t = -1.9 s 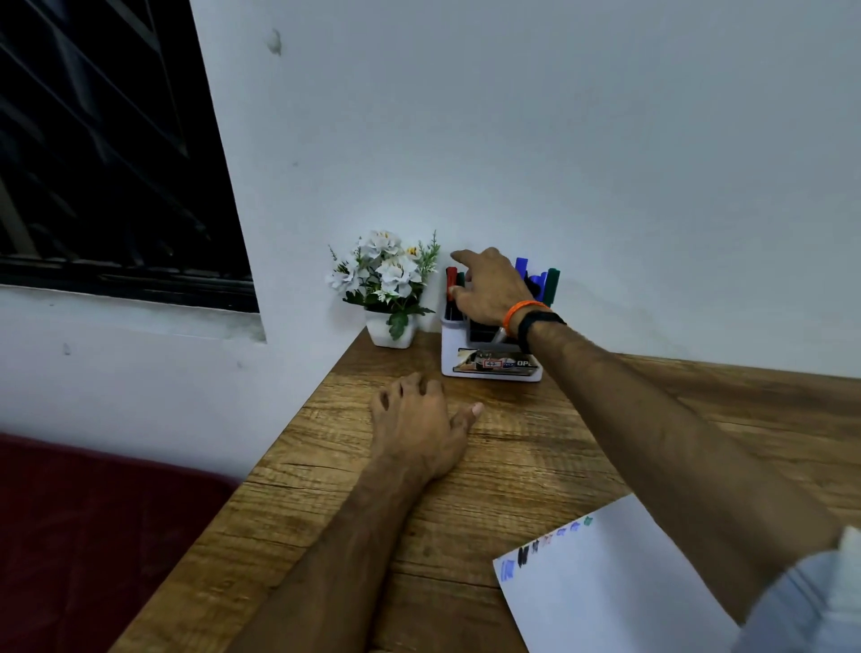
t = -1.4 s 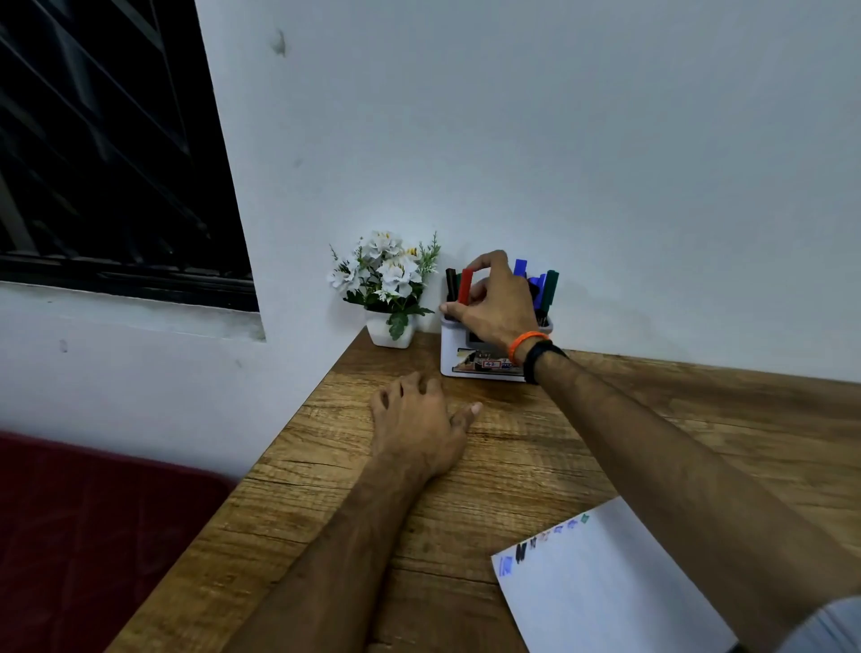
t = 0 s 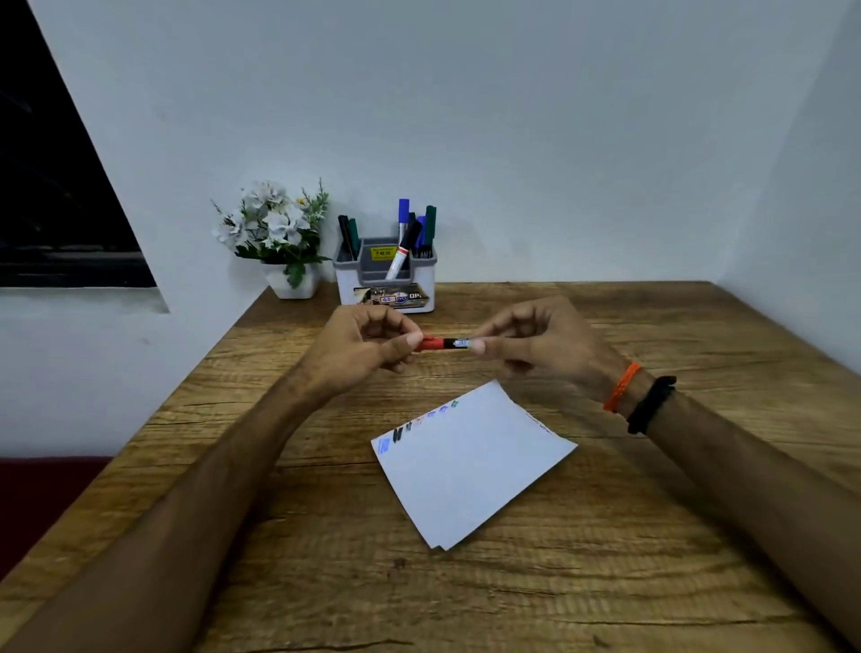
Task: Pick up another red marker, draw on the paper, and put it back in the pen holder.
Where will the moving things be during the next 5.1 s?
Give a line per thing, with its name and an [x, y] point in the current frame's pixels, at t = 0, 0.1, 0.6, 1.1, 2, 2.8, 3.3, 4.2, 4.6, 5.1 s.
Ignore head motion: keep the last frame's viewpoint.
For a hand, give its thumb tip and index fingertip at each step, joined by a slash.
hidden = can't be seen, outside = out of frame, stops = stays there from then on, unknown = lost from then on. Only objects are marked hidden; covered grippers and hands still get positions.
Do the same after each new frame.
red marker with black barrel: [460, 343] [471, 338] [490, 340] [496, 339] [536, 361] [532, 372] stops
red marker cap: [426, 343] [435, 349] [424, 364] [426, 360] [408, 375] [411, 382] stops
left hand: [418, 340]/[420, 335] [431, 352]/[436, 345] [462, 357]/[469, 371] [464, 353]/[474, 368] [454, 410]/[451, 379] [455, 407]/[441, 406] stops
right hand: [473, 349]/[474, 343] [477, 336]/[476, 335] [445, 333]/[461, 355] [453, 335]/[472, 355] [485, 370]/[473, 380] [479, 387]/[480, 394] [475, 390]/[479, 395] [476, 396]/[480, 402] [480, 392]/[483, 398] [481, 392]/[485, 397]

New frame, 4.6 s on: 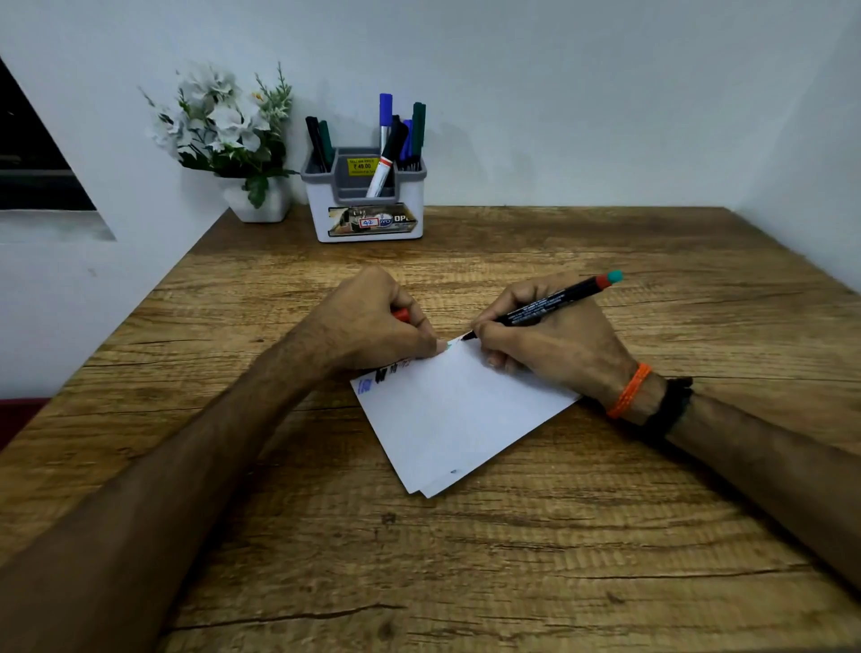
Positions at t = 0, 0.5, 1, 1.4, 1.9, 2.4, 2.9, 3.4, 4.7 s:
red marker with black barrel: [540, 308] [541, 306] [537, 307] [536, 310] [553, 289] [553, 271] [522, 274] [476, 285] [438, 245]
red marker cap: [401, 315] [401, 314] [401, 316] [402, 316] [399, 311] [401, 283] [405, 283] [404, 279] [426, 179]
left hand: [449, 340]/[432, 344] [450, 339]/[434, 343] [449, 341]/[432, 344] [449, 340]/[432, 344] [451, 338]/[433, 339] [423, 291]/[429, 278] [442, 290]/[444, 278] [442, 281]/[442, 276] [443, 213]/[391, 176]
right hand: [478, 327]/[481, 334] [479, 327]/[483, 333] [477, 327]/[478, 334] [472, 327]/[473, 334] [484, 303]/[485, 311] [520, 264]/[480, 270] [492, 270]/[500, 273] [491, 273]/[478, 279] [434, 246]/[429, 124]

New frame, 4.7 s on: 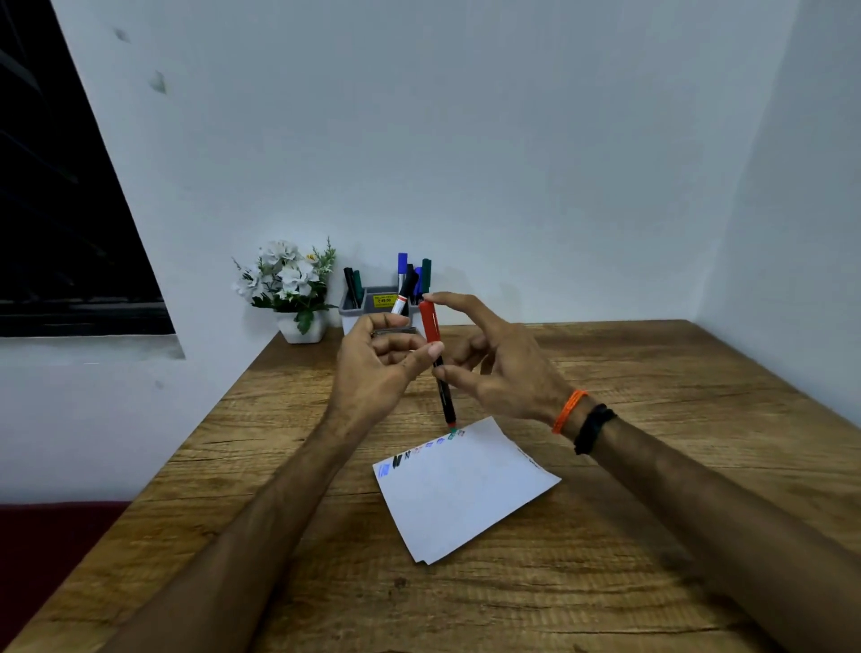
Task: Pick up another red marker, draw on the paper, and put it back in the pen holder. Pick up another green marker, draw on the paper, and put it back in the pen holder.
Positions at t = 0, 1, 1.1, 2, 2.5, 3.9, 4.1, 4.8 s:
red marker with black barrel: [439, 365] [421, 251] [421, 250] [416, 271] [414, 282] stops
green marker with black barrel: [358, 287] [358, 287] [358, 287] [358, 287] [358, 287] [448, 384] [453, 395] [462, 379]
red marker cap: [429, 320] [424, 224] [424, 223] [417, 259] [414, 277] stops
green marker cap: [358, 284] [358, 284] [358, 284] [358, 284] [358, 284] [417, 344] [423, 363] [426, 397]
left hand: [440, 344]/[405, 318] [406, 378]/[383, 363] [406, 379]/[383, 363] [398, 373]/[372, 360] [376, 371]/[346, 361] [422, 339]/[423, 350] [434, 361]/[431, 359] [457, 393]/[459, 410]
right hand: [435, 366]/[429, 290] [413, 257]/[430, 203] [414, 255]/[430, 201] [406, 271]/[403, 262] [358, 286]/[357, 265] [415, 368]/[432, 353] [430, 408]/[443, 379] [442, 376]/[450, 385]

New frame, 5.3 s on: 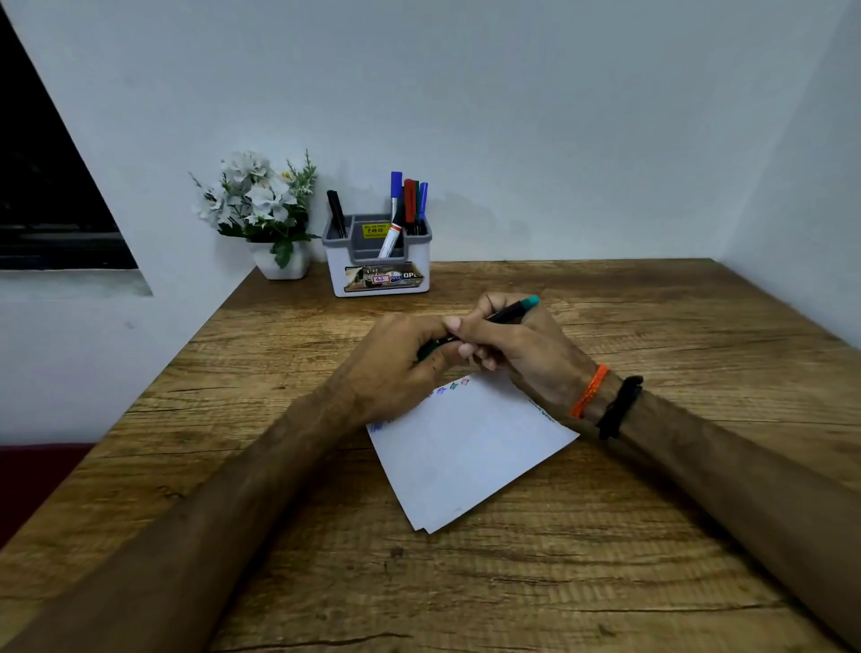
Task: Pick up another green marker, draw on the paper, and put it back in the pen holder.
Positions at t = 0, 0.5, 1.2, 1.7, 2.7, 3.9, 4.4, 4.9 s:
green marker with black barrel: [480, 324] [484, 323] [552, 338] [546, 349] [543, 353] [542, 354] [544, 351] [539, 356]
green marker cap: [428, 350] [426, 346] [414, 365] [414, 375] stops
left hand: [470, 341]/[477, 351] [477, 335]/[486, 333] [470, 401]/[467, 372] [467, 400]/[469, 380] stops
right hand: [447, 322]/[471, 333] [452, 318]/[479, 331] [511, 335]/[488, 350] [489, 363]/[491, 369] [490, 366]/[489, 372] [489, 367]/[488, 374] [491, 363]/[490, 370] [484, 368]/[483, 374]

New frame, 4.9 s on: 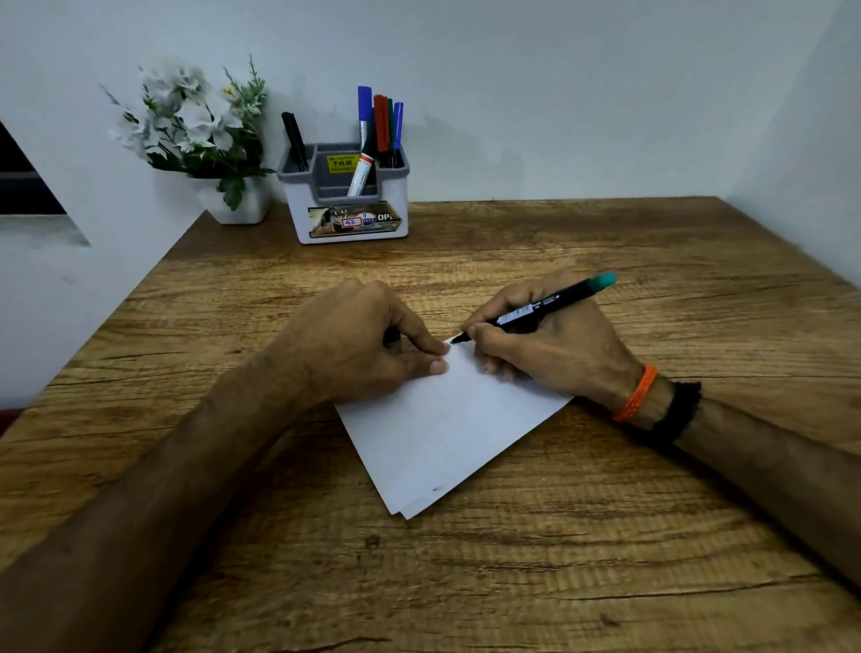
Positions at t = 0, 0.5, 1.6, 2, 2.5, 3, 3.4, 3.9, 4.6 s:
green marker with black barrel: [534, 310] [533, 309] [546, 295] [553, 283] [537, 277] [522, 282] [481, 285] [468, 290] [446, 277]
green marker cap: [391, 335] [392, 334] [392, 333] [383, 299] [403, 296] [409, 298] [401, 292] [401, 294] [392, 239]
left hand: [448, 364]/[450, 342] [449, 362]/[451, 342] [449, 362]/[451, 341] [434, 314]/[423, 286] [423, 293]/[430, 285] [429, 295]/[436, 291] [430, 286]/[435, 285] [425, 284]/[431, 289] [424, 258]/[384, 218]
right hand: [471, 324]/[470, 331] [469, 322]/[468, 329] [483, 307]/[482, 317] [500, 280]/[474, 291] [499, 271]/[481, 279] [486, 276]/[483, 276] [495, 264]/[475, 275] [487, 286]/[471, 285] [461, 293]/[463, 260]

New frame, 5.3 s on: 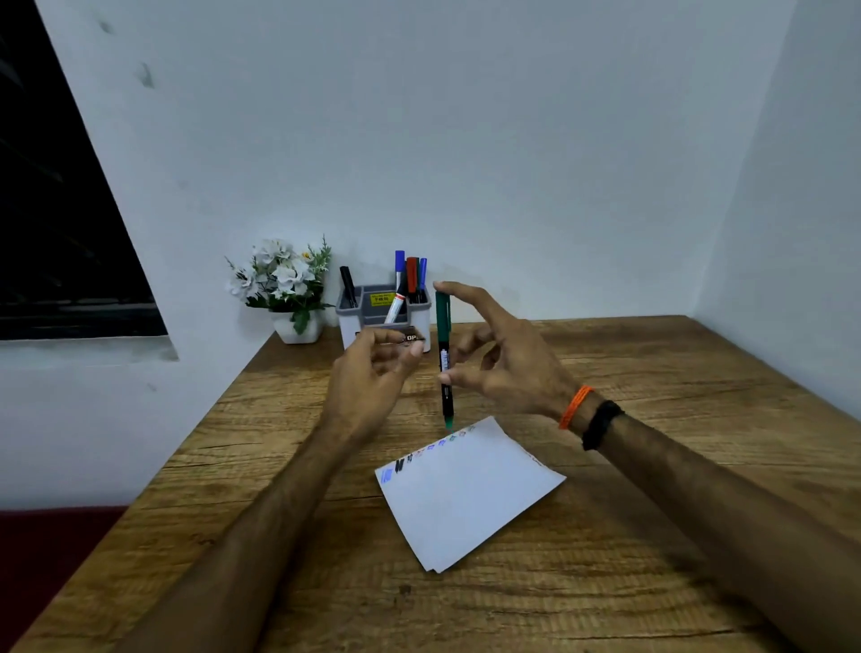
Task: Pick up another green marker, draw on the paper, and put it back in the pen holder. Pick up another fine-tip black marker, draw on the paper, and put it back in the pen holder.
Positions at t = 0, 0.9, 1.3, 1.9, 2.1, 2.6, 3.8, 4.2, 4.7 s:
green marker with black barrel: [445, 359] [419, 247] [419, 273] [422, 281] [423, 273] stops
fine-tip black marker: [348, 287] [348, 287] [348, 287] [348, 287] [348, 287] [348, 287] [353, 255] [408, 328] [448, 382]
green marker cap: [443, 315] [425, 216] [420, 258] [424, 276] stops
left hand: [426, 343]/[407, 337] [411, 375]/[390, 362] [410, 376]/[389, 362] [410, 376]/[389, 363] [409, 376]/[387, 363] [364, 371]/[337, 364] [364, 369]/[335, 364] [366, 320]/[374, 326] [414, 363]/[413, 363]
right hand: [439, 377]/[437, 282] [413, 261]/[429, 188] [417, 296]/[417, 235] [428, 294]/[423, 250] [424, 284]/[422, 239] [354, 283]/[352, 267] [346, 231]/[356, 226] [385, 292]/[381, 290] [455, 397]/[459, 380]

